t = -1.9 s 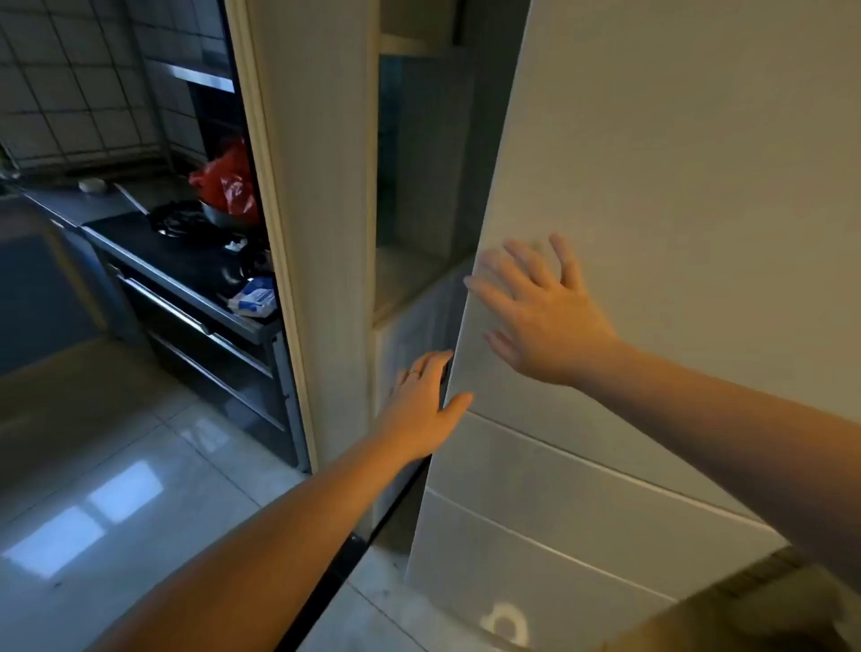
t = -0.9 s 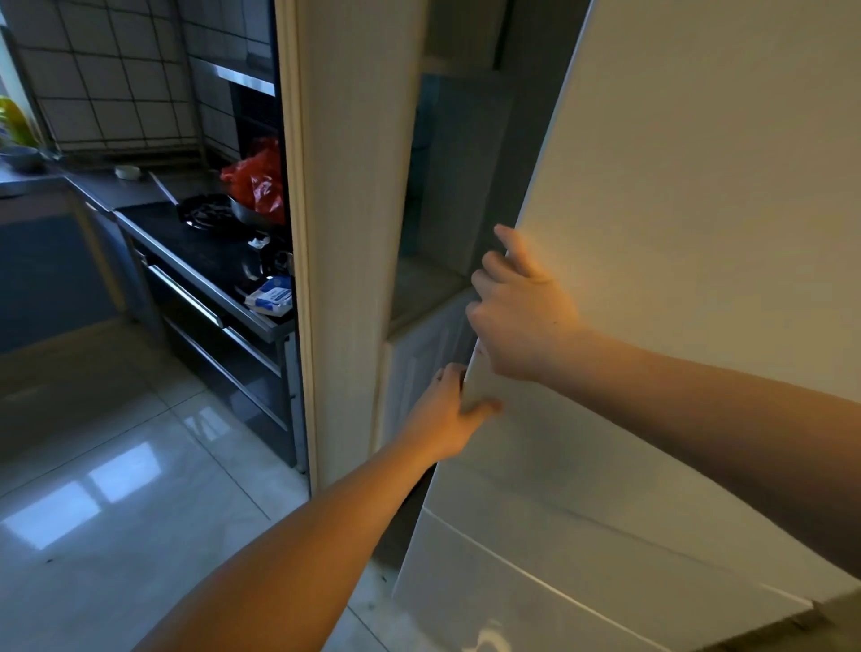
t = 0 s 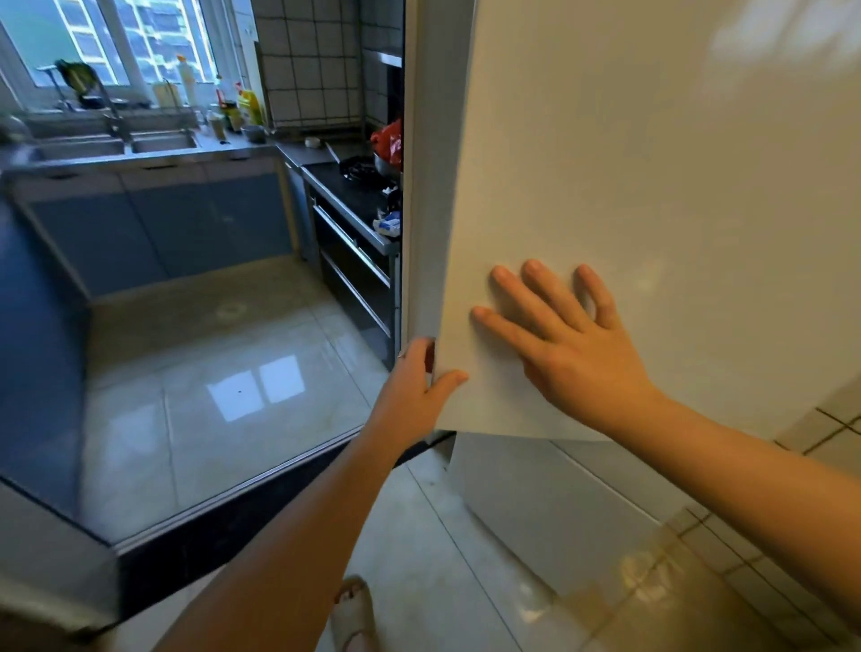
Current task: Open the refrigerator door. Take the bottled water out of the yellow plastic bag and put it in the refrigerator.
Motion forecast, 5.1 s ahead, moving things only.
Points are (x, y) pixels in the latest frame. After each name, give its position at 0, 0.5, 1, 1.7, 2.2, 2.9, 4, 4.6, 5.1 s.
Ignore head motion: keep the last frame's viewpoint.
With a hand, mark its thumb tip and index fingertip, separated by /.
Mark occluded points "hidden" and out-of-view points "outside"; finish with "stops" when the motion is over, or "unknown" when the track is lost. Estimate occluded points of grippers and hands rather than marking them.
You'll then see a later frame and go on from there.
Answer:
white upper refrigerator door: (646, 215) (815, 327) outside outside outside stops
left hand: (465, 368)/(447, 344) (525, 572)/(495, 531) outside outside unknown
right hand: (541, 336)/(491, 296) (654, 579)/(602, 497) outside unknown

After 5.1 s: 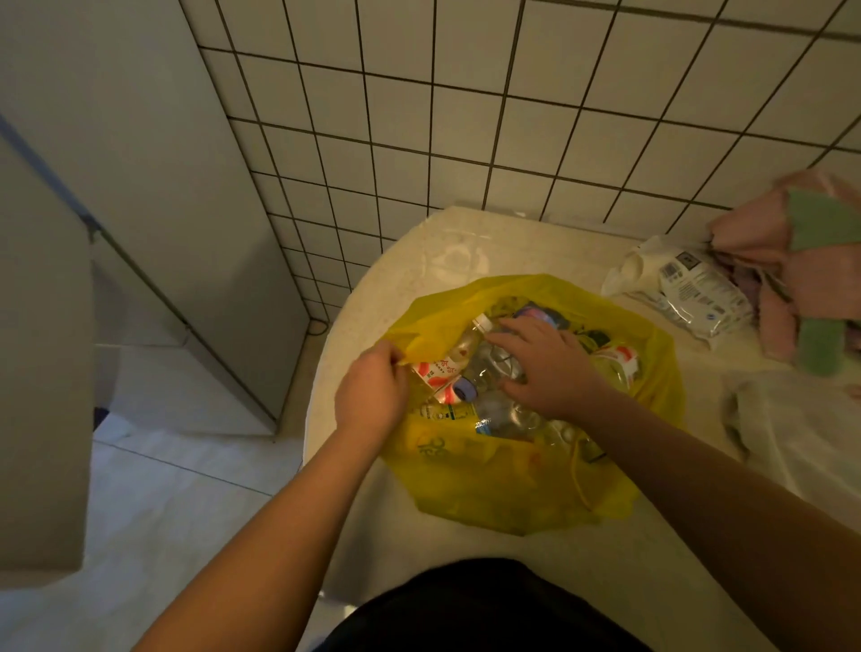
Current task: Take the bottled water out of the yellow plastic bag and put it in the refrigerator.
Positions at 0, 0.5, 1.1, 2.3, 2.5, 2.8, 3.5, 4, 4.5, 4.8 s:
clear water bottle with white cap and red-white label: (444, 366) (450, 352) (447, 349) outside outside outside outside outside outside outside
water bottle with blue cap and blue label: (511, 350) (499, 361) (500, 358) (517, 583) outside outside outside outside outside outside
left hand: (400, 360)/(400, 357) (448, 362)/(451, 330) (455, 393)/(439, 347) (307, 607)/(325, 585) outside outside outside outside outside outside
right hand: (499, 380)/(488, 331) (516, 376)/(485, 323) (521, 381)/(489, 328) (518, 496)/(461, 528) (419, 643)/outside outside outside outside outside outside

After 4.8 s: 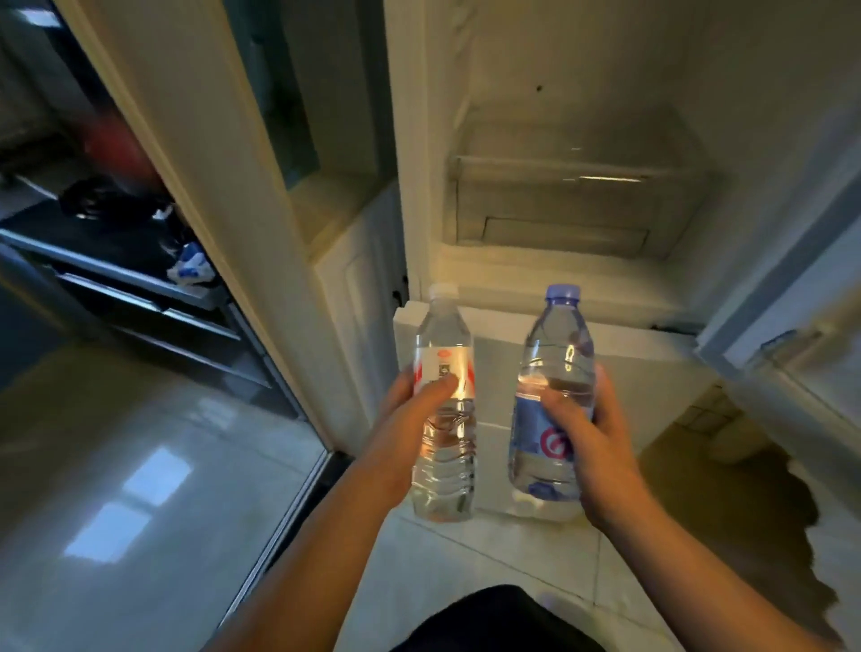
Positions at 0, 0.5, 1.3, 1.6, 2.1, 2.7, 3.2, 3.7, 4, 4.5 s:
clear water bottle with white cap and red-white label: (444, 406) (526, 164) (520, 61) (516, 71) (511, 69) (504, 51) (491, 46) stops
water bottle with blue cap and blue label: (553, 397) (602, 134) (572, 45) (564, 69) (556, 69) (542, 53) (530, 45) stops
left hand: (450, 382)/(448, 368) (545, 158)/(531, 137) (539, 56)/(523, 25) (525, 89)/(519, 44) (511, 130)/(491, 108) (495, 108)/(489, 104) (506, 128)/(483, 112) (502, 113)/(497, 104) (512, 152)/(490, 135) (519, 272)/(494, 229)
right hand: (546, 396)/(558, 355) (582, 154)/(619, 104) (548, 68)/(573, 25) (544, 102)/(565, 56) (529, 131)/(541, 117) (522, 105)/(540, 112) (515, 95)/(539, 96) (525, 103)/(531, 101) (523, 139)/(532, 113) (535, 265)/(545, 219)

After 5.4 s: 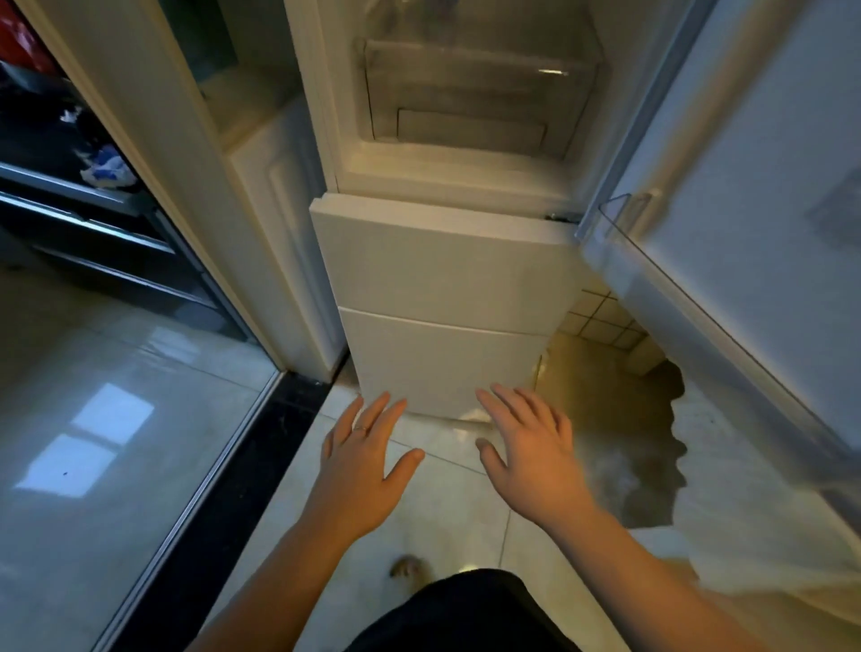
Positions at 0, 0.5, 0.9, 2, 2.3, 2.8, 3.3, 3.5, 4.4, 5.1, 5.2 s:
left hand: (422, 447)/(400, 393) outside/(614, 610) outside outside outside outside outside outside outside outside outside
right hand: (480, 441)/(479, 391) outside/(701, 608) outside outside outside outside outside outside outside outside outside

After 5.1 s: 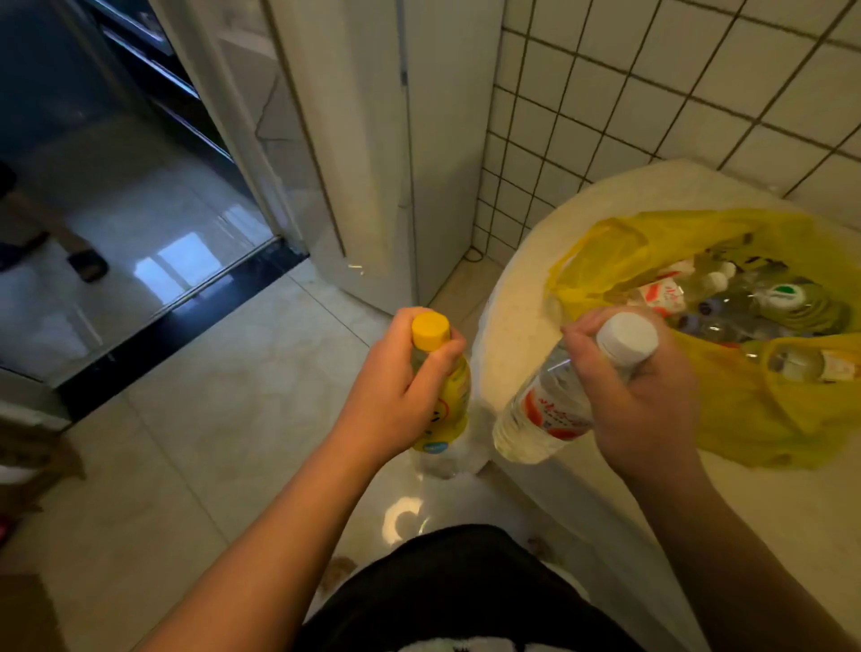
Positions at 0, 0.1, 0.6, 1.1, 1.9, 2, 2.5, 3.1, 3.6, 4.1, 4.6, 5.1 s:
bottle with yellow cap and yellow label: (439, 394) (355, 409) (51, 429) (34, 275) (129, 73) (140, 51) outside outside outside outside outside outside
clear water bottle with white cap and red-white label: (562, 397) (469, 410) (143, 403) (57, 241) (156, 71) (168, 55) outside outside outside outside outside outside
left hand: (458, 337)/(453, 333) (362, 354)/(368, 350) (39, 374)/(58, 368) (21, 230)/(38, 246) (121, 25)/(128, 27) outside/(140, 4) outside outside outside outside outside outside
right hand: (571, 337)/(577, 335) (472, 353)/(479, 350) (100, 349)/(133, 348) (15, 194)/(46, 198) (123, 15)/(145, 27) outside/(158, 8) outside outside outside outside outside outside

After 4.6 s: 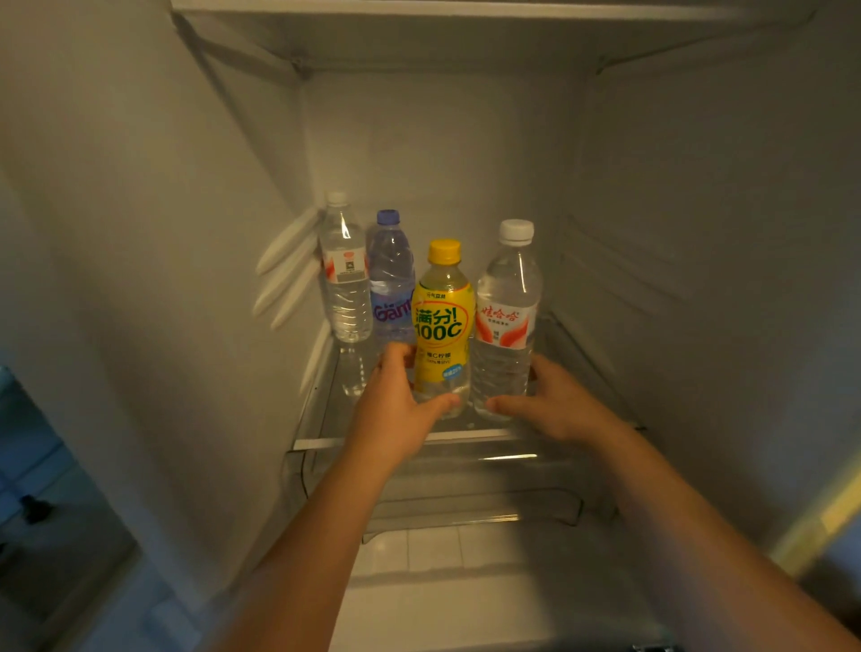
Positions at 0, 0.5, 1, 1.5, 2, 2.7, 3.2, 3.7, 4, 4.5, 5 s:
bottle with yellow cap and yellow label: (443, 329) (452, 293) (436, 269) (437, 267) (437, 270) (437, 270) (437, 270) hidden hidden hidden hidden
clear water bottle with white cap and red-white label: (506, 323) (502, 287) (479, 266) (479, 263) (477, 265) (477, 265) (477, 265) hidden hidden hidden hidden
left hand: (459, 396)/(424, 355) (468, 345)/(429, 325) (445, 323)/(433, 339) (448, 334)/(441, 343) (419, 418)/(395, 387) outside outside unknown
right hand: (486, 404)/(489, 360) (486, 345)/(485, 322) (479, 327)/(481, 330) (469, 328)/(471, 322) (452, 398)/(474, 339) outside/(486, 597) outside unknown

